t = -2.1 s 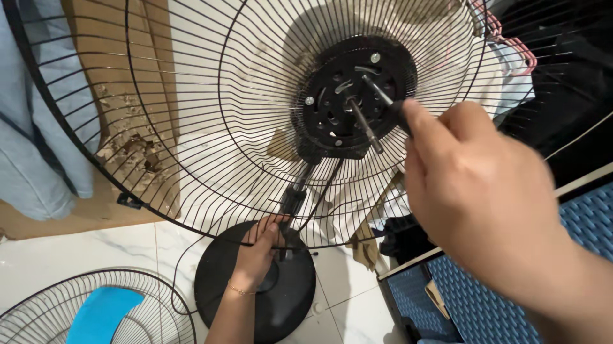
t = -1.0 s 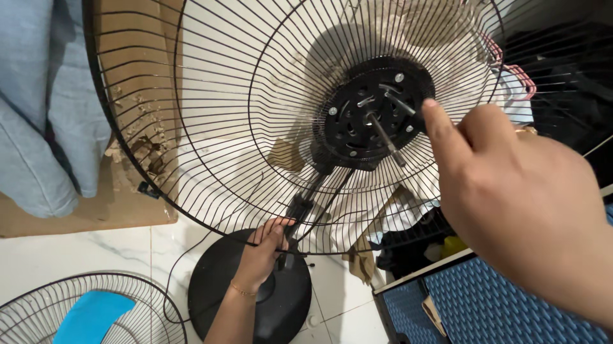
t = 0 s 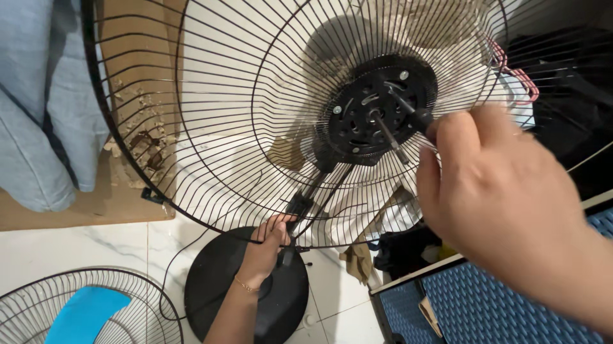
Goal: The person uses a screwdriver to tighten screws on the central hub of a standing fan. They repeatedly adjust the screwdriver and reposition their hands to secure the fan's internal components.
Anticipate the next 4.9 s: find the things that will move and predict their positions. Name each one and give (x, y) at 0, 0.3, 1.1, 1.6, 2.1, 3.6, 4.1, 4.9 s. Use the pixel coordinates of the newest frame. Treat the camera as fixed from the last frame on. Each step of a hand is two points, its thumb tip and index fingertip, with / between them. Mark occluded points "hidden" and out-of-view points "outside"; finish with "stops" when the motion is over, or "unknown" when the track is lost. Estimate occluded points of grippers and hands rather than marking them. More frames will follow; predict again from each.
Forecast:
black-handled screwdriver: (420, 118) (425, 117) (412, 120) (418, 114) (421, 115) (418, 106) (416, 117) (405, 123)
black wire fan guard with motor hub: (378, 109) (381, 112) (372, 110) (371, 106) (378, 106) (375, 101) (374, 109) (363, 106)
right hand: (438, 160)/(455, 138) (478, 178)/(448, 126) (451, 175)/(432, 133) (431, 136)/(460, 136) (433, 152)/(432, 129) (448, 162)/(433, 101) (435, 174)/(430, 122) (415, 152)/(436, 154)

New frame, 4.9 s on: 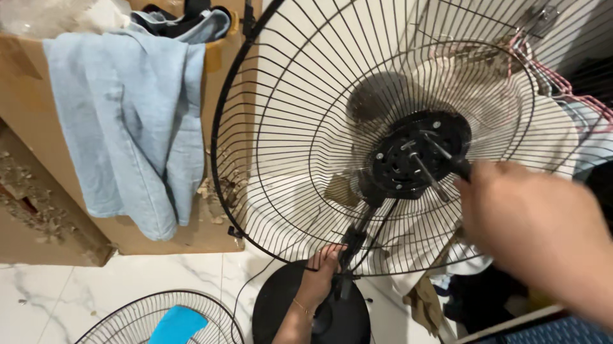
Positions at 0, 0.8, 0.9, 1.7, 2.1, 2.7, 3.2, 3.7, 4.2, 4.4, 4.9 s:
black-handled screwdriver: (459, 166) (450, 179) (450, 180) (429, 274) (439, 314) (426, 336) (425, 333) (426, 334) (408, 306) (440, 282) (439, 248)
black wire fan guard with motor hub: (417, 154) (416, 160) (415, 158) (419, 175) (419, 175) (419, 175) (419, 175) (419, 175) (419, 175) (419, 175) (427, 174)
left hand: (335, 251)/(345, 249) (331, 252)/(341, 247) (331, 250)/(340, 245) (306, 264)/(317, 269) (327, 264)/(319, 230) (350, 277)/(343, 232) (360, 282)/(346, 236) (379, 301)/(378, 246) (286, 284)/(271, 251) (228, 303)/(230, 284) (269, 258)/(273, 247)
right hand: (471, 192)/(493, 194) (463, 196)/(464, 193) (448, 179)/(450, 200) (443, 293)/(420, 258) (446, 342)/(434, 295) outside/(424, 305) outside/(425, 304) outside/(426, 312) (418, 337)/(408, 293) (442, 313)/(452, 279) (439, 273)/(455, 252)

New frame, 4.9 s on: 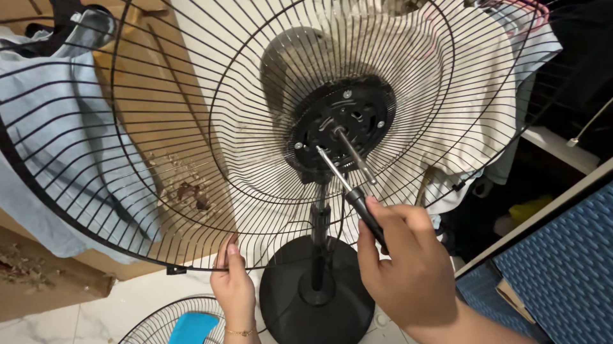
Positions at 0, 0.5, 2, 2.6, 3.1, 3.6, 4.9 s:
black-handled screwdriver: (357, 201) (354, 183) (339, 177) (332, 174) (338, 170) (334, 175) (331, 174)
right hand: (363, 224)/(371, 200) (357, 207)/(365, 183) (357, 221)/(358, 183) (355, 218)/(348, 182) (357, 217)/(367, 191) (356, 221)/(369, 197) (345, 202)/(360, 189)

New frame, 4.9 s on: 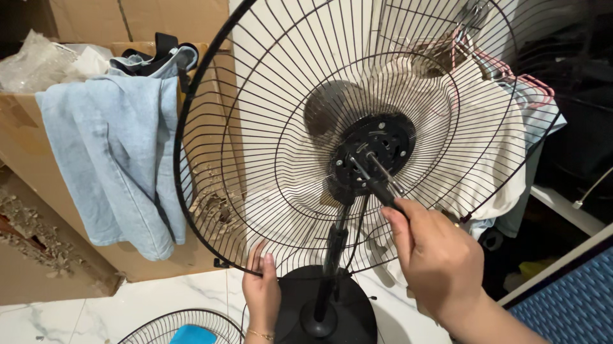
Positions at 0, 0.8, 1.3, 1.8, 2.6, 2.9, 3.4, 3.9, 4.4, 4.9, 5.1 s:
black-handled screwdriver: (378, 189) (379, 193) (369, 192) (363, 197) (363, 197) (356, 189) (353, 198) (357, 195) (361, 192) (360, 202) (365, 201)
left hand: (268, 256)/(267, 244) (379, 204)/(397, 210) (363, 203)/(388, 205) (350, 200)/(380, 208) (337, 198)/(376, 205) (346, 201)/(372, 209) (336, 206)/(364, 211) (341, 207)/(370, 208) (354, 199)/(376, 207) (313, 222)/(331, 204) (307, 224)/(308, 204)
right hand: (387, 212)/(400, 203) (393, 226)/(409, 197) (379, 230)/(396, 210) (359, 243)/(384, 218) (361, 238)/(380, 221) (361, 250)/(366, 221) (350, 254)/(378, 227) (355, 239)/(364, 226) (370, 225)/(387, 215) (366, 238)/(362, 215) (366, 238)/(370, 227)

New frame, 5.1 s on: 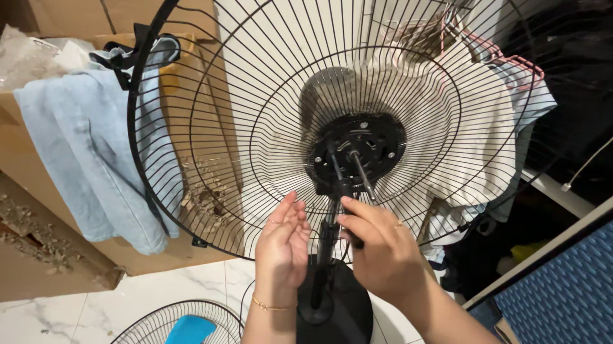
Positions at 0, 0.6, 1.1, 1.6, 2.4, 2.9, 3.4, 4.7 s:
black-handled screwdriver: (344, 191) (390, 246) (401, 252) (397, 260) (421, 228) (408, 206) (404, 198) (399, 189)
left hand: (293, 214)/(295, 194) (300, 218)/(296, 194) (320, 229)/(307, 203) (318, 239)/(311, 216) (375, 226)/(363, 196) (377, 217)/(371, 191) (373, 204)/(381, 190) (392, 196)/(407, 189)
right hand: (345, 228)/(348, 218) (458, 278)/(449, 254) (460, 281)/(457, 261) (434, 284)/(434, 261) (429, 257)/(431, 237) (419, 231)/(419, 213) (410, 225)/(420, 205) (408, 232)/(434, 209)

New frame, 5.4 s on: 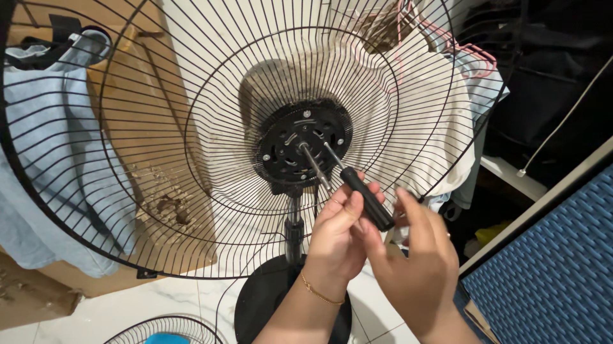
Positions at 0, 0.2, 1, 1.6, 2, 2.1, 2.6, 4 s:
black-handled screwdriver: (356, 183) (353, 182) (350, 181) (349, 178) (350, 179) (353, 178) (345, 175) (341, 173)
left hand: (353, 193)/(362, 178) (347, 189)/(357, 180) (346, 187)/(355, 171) (346, 184)/(353, 169) (338, 178)/(358, 177) (338, 185)/(355, 167) (332, 174)/(354, 170) (331, 175)/(350, 162)
right hand: (372, 225)/(396, 206) (368, 224)/(382, 207) (367, 213)/(384, 209) (377, 195)/(387, 209) (363, 217)/(377, 196) (369, 205)/(387, 207) (356, 211)/(367, 190) (345, 200)/(363, 182)

